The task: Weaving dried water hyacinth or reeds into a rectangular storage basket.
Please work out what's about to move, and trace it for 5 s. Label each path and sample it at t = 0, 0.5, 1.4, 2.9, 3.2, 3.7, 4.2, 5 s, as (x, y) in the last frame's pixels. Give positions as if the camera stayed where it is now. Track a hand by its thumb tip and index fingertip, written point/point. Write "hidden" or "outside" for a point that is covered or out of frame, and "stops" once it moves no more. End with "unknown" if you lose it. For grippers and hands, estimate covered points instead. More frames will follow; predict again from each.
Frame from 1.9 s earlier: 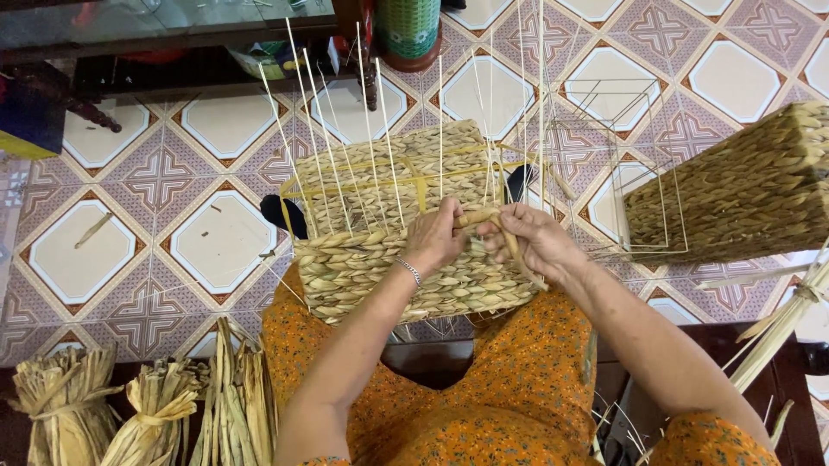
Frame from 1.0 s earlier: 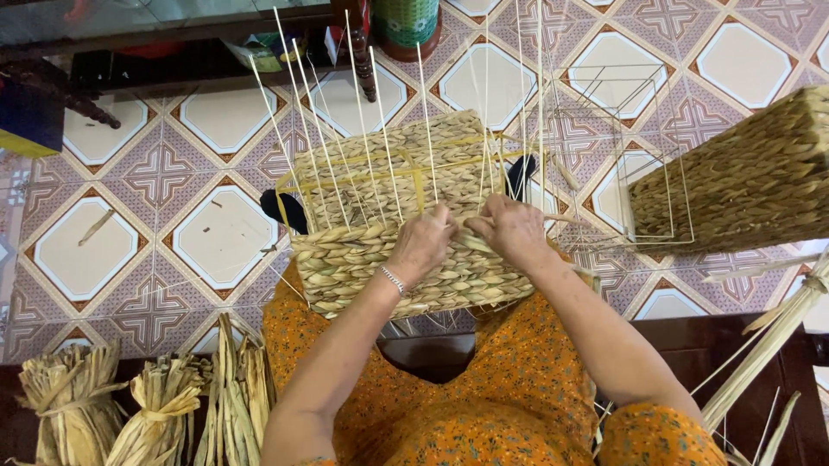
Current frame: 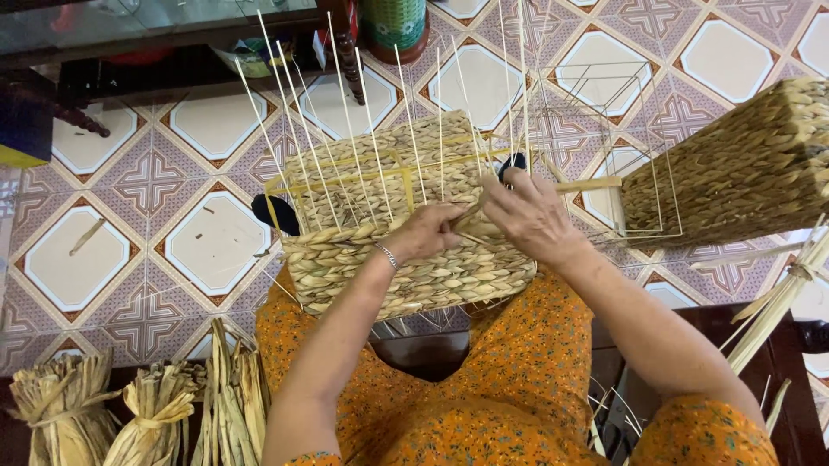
dried hyacinth weaving strand: (531, 189) (532, 207) (513, 219) (512, 203) (527, 217) (509, 218) (518, 222) (618, 178)
left hand: (467, 243)/(467, 232) (464, 222)/(459, 224) (459, 212)/(467, 210) (479, 238)/(484, 219) (488, 231)/(472, 230) (463, 226)/(460, 225) (467, 208)/(453, 174) (486, 234)/(486, 229)
right hand: (492, 201)/(494, 198) (490, 220)/(496, 220) (516, 236)/(526, 227) (496, 201)/(502, 195) (508, 205)/(521, 207) (499, 213)/(503, 211) (518, 222)/(522, 228) (538, 177)/(534, 176)

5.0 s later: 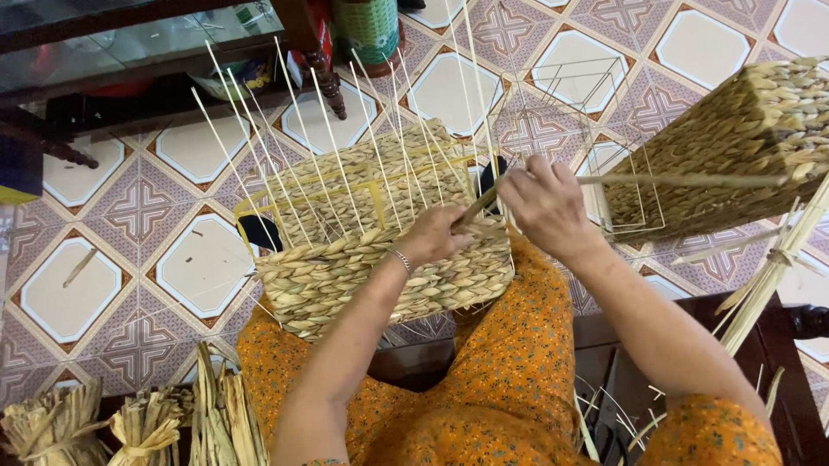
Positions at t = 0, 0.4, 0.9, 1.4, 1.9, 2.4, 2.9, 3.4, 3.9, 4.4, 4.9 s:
dried hyacinth weaving strand: (589, 180) (568, 205) (503, 235) (531, 236) (545, 258) (531, 244) (512, 235) (511, 230) (503, 231) (490, 228) (492, 215)
left hand: (469, 241)/(469, 237) (465, 222)/(466, 218) (464, 213)/(459, 206) (468, 213)/(472, 214) (506, 239)/(487, 235) (480, 226)/(479, 222) (474, 197)/(470, 190) (245, 279)/(214, 271) (264, 290)/(280, 290) (260, 293)/(271, 293) (180, 380)/(177, 372)
right hand: (512, 183)/(509, 182) (522, 215)/(525, 213) (493, 226)/(498, 223) (508, 236)/(511, 230) (513, 203)/(524, 203) (492, 221)/(513, 217) (505, 220)/(507, 220) (508, 217)/(509, 216) (508, 216)/(509, 215) (493, 215)/(496, 213) (496, 207)/(497, 202)

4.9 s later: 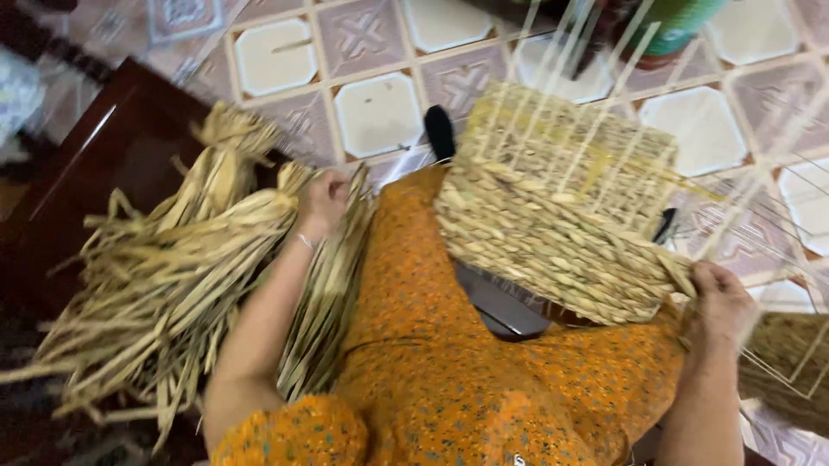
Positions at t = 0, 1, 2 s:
partly woven basket with upright stakes: (560, 207) (535, 213) (589, 224)
dried hyacinth weaving strand: (679, 272) (638, 274) (709, 353)
loose dried hyacinth stalk: (334, 227) (495, 243) outside
left hand: (344, 187)/(344, 179) (464, 259)/(467, 254) (689, 280)/(683, 273)
right hand: (693, 269)/(695, 266) (620, 267)/(622, 252) (779, 308)/(777, 305)

